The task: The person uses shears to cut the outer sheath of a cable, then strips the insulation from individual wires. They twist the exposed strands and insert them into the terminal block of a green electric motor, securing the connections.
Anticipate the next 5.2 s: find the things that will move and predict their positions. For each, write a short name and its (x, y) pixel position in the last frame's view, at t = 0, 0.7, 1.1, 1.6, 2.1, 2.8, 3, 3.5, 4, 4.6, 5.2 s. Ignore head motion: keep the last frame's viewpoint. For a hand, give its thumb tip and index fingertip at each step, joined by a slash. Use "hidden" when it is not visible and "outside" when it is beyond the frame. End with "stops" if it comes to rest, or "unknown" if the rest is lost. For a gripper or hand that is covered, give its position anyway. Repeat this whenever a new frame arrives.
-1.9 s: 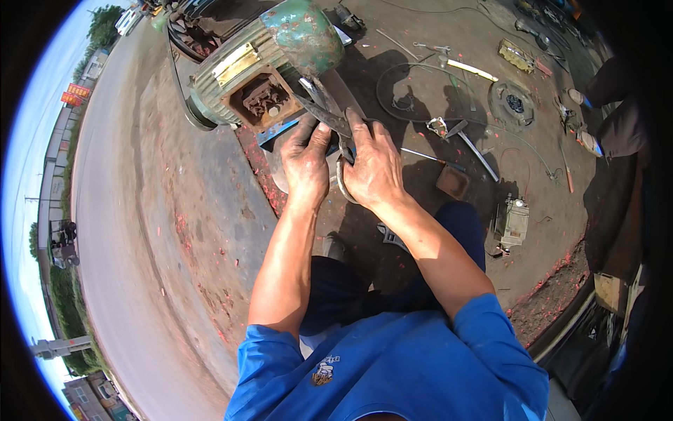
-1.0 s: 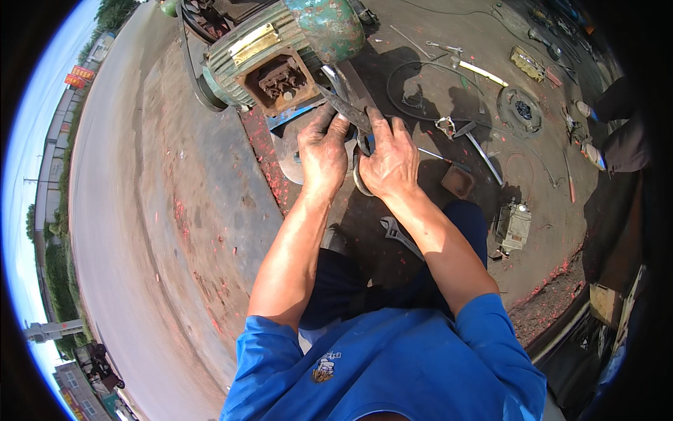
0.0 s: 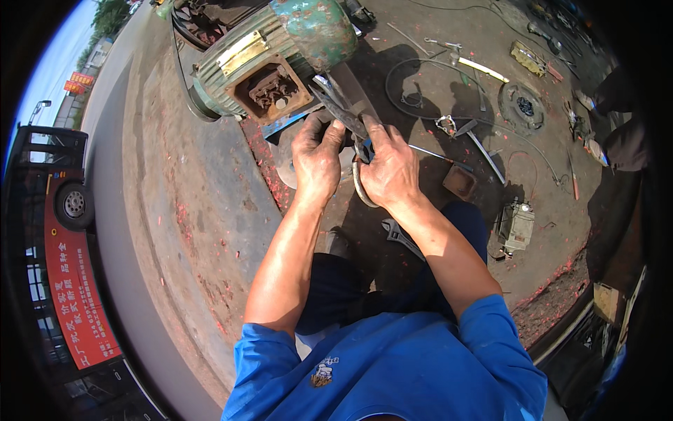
large metal shears: (355, 128) (368, 134) (394, 155) (375, 144) (388, 167) (422, 128) (396, 115) (398, 107) (401, 84) (333, 127) (329, 127)
black sheathed three-core cable: (335, 103) (343, 110) (346, 120) (350, 119) (347, 126) (366, 141) (367, 145) (361, 148) (349, 113) (310, 102) (303, 103)
left hand: (341, 120)/(345, 118) (354, 123)/(355, 122) (344, 135)/(343, 133) (359, 133)/(359, 123) (347, 144)/(345, 140) (360, 152)/(366, 154) (360, 155)/(365, 160) (354, 146)/(365, 153) (351, 131)/(350, 117) (313, 114)/(318, 101) (305, 113)/(310, 101)
right hand: (363, 155)/(369, 116) (373, 164)/(377, 129) (396, 184)/(385, 168) (378, 174)/(385, 136) (384, 192)/(379, 177) (386, 151)/(402, 111) (369, 147)/(378, 107) (367, 136)/(371, 102) (368, 100)/(378, 79) (339, 152)/(342, 107) (334, 153)/(337, 110)

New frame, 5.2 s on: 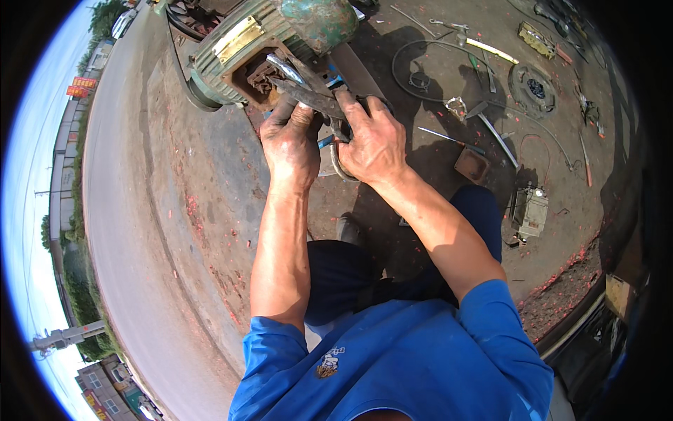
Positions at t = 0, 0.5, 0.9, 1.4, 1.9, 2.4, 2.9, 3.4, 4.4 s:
large metal shears: (332, 111) (370, 118) (395, 99) (398, 122) (383, 83) (360, 78) (358, 126) (370, 162) (423, 147)
black sheathed three-core cable: (303, 86) (318, 92) (345, 99) (339, 103) (347, 121) (340, 125) (312, 170) (317, 200) (368, 192)
left hand: (305, 96)/(311, 84) (317, 102)/(323, 104) (341, 117)/(340, 105) (341, 119)/(342, 117) (332, 133)/(341, 140) (326, 141)/(334, 150) (297, 184)/(296, 181) (317, 204)/(319, 208) (358, 194)/(371, 201)
right hand: (339, 137)/(339, 93) (370, 141)/(365, 127) (377, 122)/(377, 93) (366, 145)/(382, 108) (351, 130)/(347, 79) (343, 125)/(330, 81) (320, 171)/(318, 140) (341, 200)/(340, 165) (392, 182)/(394, 151)

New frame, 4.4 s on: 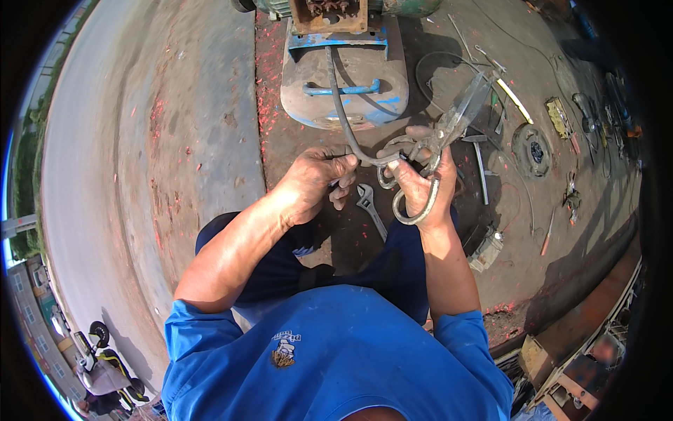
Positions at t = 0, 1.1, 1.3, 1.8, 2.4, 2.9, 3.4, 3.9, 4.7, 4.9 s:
large metal shears: (437, 143) hidden hidden hidden hidden hidden (409, 193) stops
black sheathed three-core cable: (365, 158) (340, 94) (330, 95) (338, 139) (331, 132) (326, 125) (374, 108) (382, 111) (387, 84) (386, 78)
left hand: (355, 155)/(362, 168) (340, 110)/(345, 102) (331, 113)/(331, 80) (337, 149)/(341, 165) (304, 143)/(308, 168) (287, 141)/(295, 165) (284, 96)/(329, 119) (374, 120)/(377, 130) (385, 90)/(385, 116) (385, 84)/(386, 111)
right hand: (393, 159)/(409, 132) (374, 86)/(356, 88) (374, 91)/(346, 89) (371, 102)/(356, 139) (366, 94)/(360, 133) (374, 81)/(365, 117) (413, 63)/(395, 93) (396, 81)/(387, 90) (415, 30)/(400, 43) (417, 21)/(402, 34)

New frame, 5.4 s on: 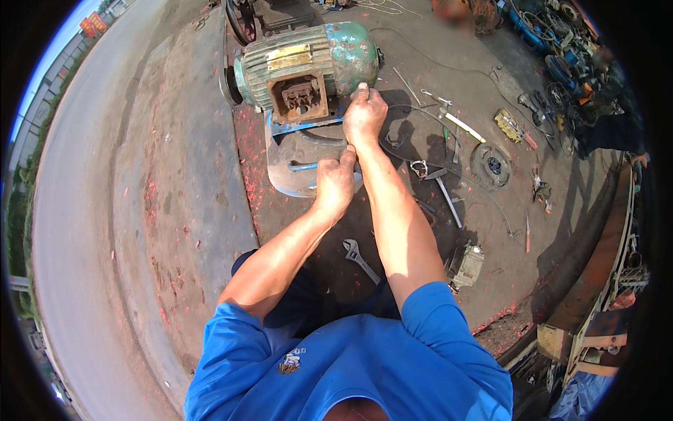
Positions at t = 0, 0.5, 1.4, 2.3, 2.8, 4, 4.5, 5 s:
large metal shears: (386, 237) (386, 237) (390, 252) (353, 176) (338, 199) (331, 203) (332, 204) (321, 189)
black sheathed three-core cable: (348, 144) (314, 166) (316, 164) (324, 178) (313, 191) (311, 182) (308, 186) (290, 203)
left hand: (351, 149)/(355, 172) (318, 172)/(320, 182) (328, 173)/(321, 172) (332, 192)/(330, 196) (318, 210)/(318, 204) (305, 192)/(309, 194) (304, 203)/(305, 196) (286, 215)/(292, 208)
right hand: (362, 83)/(354, 96) (400, 188)/(404, 188) (388, 262)/(397, 251) (367, 193)/(356, 166) (349, 213)/(349, 190) (332, 221)/(337, 191) (340, 215)/(339, 195) (305, 203)/(313, 188)

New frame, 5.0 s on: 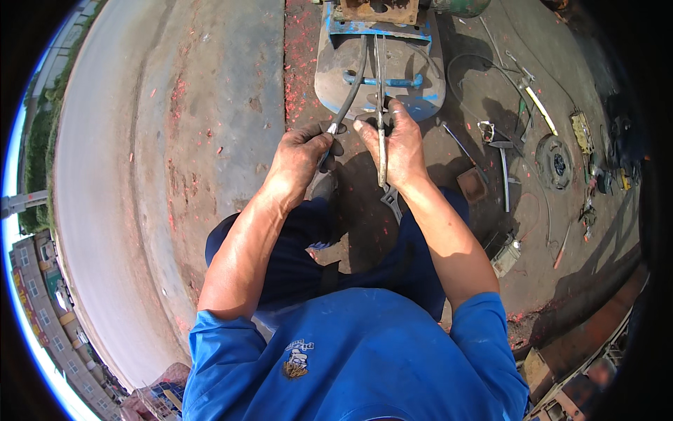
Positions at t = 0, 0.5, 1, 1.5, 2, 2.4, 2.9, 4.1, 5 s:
large metal shears: (381, 114) (383, 125) (385, 142) (346, 147) (350, 146) (382, 135) (367, 92) (407, 105) (395, 128)
black sheathed three-core cable: (338, 121) (321, 125) (342, 75) (353, 103) (351, 110) (336, 135) (327, 95) (347, 99) (335, 119)
left hand: (329, 136)/(339, 128) (308, 138)/(305, 137) (338, 76)/(340, 94) (346, 122)/(350, 130) (346, 132)/(349, 125) (327, 139)/(343, 149) (333, 110)/(333, 102) (356, 116)/(360, 110) (339, 136)/(344, 130)
right hand: (357, 126)/(372, 110) (361, 139)/(373, 130) (369, 149)/(383, 137) (327, 158)/(352, 136) (336, 155)/(351, 144) (360, 141)/(372, 140) (346, 106)/(356, 83) (438, 126)/(403, 80) (400, 147)/(401, 116)

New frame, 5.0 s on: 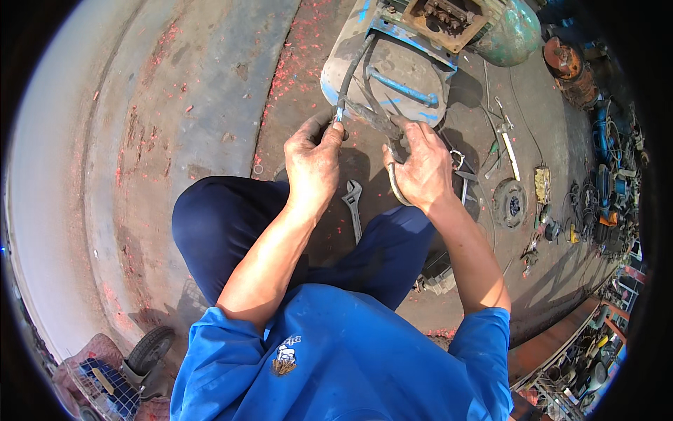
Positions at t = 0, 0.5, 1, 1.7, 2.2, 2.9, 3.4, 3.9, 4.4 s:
large metal shears: (391, 132) (358, 136) (392, 149) (373, 142) (477, 133) (411, 165) (406, 165) (407, 188) (438, 165)
black sheathed three-core cable: (341, 105) (339, 104) (353, 116) (349, 111) (413, 102) (415, 119) (417, 119) (410, 116) (405, 118)
left hand: (341, 123)/(344, 119) (328, 126)/(333, 138) (353, 133)/(351, 135) (352, 152)/(343, 146) (402, 142)/(388, 131) (397, 161)/(400, 149) (407, 154)/(406, 152) (402, 153)/(402, 143) (391, 151)/(393, 145)
right hand: (390, 151)/(400, 123) (363, 157)/(371, 131) (359, 159)/(377, 133) (347, 162)/(354, 130) (448, 127)/(469, 116) (404, 175)/(417, 165) (390, 178)/(391, 174) (387, 196)/(399, 173) (409, 171)/(418, 150)

